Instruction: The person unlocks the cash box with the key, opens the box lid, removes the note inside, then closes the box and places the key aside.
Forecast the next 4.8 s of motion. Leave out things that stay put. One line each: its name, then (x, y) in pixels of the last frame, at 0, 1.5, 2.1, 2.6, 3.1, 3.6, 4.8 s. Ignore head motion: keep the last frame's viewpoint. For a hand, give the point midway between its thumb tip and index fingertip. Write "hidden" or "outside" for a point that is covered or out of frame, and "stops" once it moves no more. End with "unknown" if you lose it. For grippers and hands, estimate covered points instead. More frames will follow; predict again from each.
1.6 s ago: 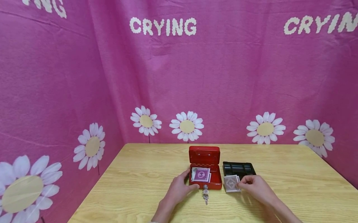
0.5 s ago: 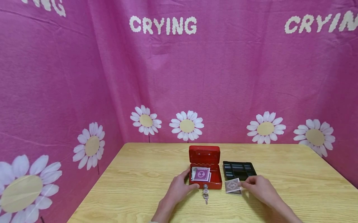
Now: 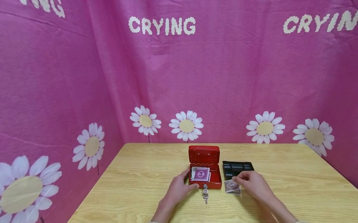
right hand: (234, 178) (213, 176) (211, 175) (209, 175) (207, 174) (206, 171) (209, 175)

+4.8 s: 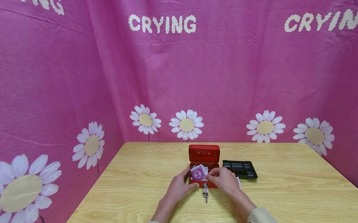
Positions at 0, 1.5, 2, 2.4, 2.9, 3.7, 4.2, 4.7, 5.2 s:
purple folded banknote: (198, 173) (212, 167) (216, 167) (222, 169) (229, 170) (241, 172) (245, 177) (250, 182) (250, 185)
right hand: (209, 174) (220, 169) (225, 171) (230, 173) (237, 172) (248, 176) (253, 179) (258, 183) (259, 186)

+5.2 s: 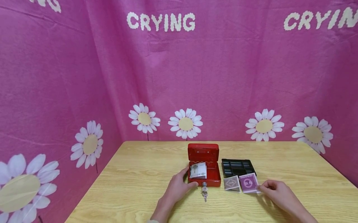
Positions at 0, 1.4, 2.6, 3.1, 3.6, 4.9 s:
right hand: (257, 185) (239, 175) (218, 173) (214, 172) (211, 172) (207, 172)

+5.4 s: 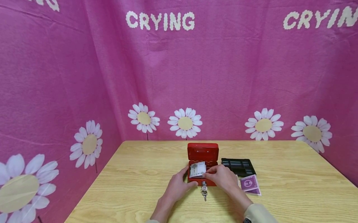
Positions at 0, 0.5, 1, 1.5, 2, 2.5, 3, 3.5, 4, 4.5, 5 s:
white folded banknote with tree print: (198, 169) (198, 169) (197, 169) (200, 168) (206, 166) (213, 171) (222, 179) (225, 186) (229, 190) (229, 194) (231, 196)
right hand: (206, 171) (206, 172) (205, 170) (207, 170) (213, 169) (219, 175) (227, 183) (231, 188) (235, 191) (237, 194) (241, 198)

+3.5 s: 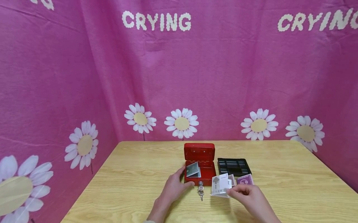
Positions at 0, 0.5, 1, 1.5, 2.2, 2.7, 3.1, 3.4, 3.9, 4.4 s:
white folded banknote with tree print: (221, 185) (224, 190) (225, 193) (226, 196) (231, 200) (230, 201) stops
right hand: (227, 188) (231, 190) (232, 193) (237, 197) (237, 195) (237, 197) (236, 191) (233, 187) (223, 179) (215, 175)

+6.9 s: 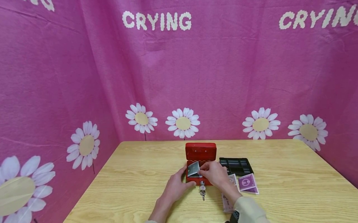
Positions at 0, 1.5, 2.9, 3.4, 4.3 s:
gray-green folded banknote: (194, 169) (197, 164) (217, 173) (229, 181) (251, 192)
right hand: (200, 168) (205, 165) (227, 175) (237, 182) (258, 192)

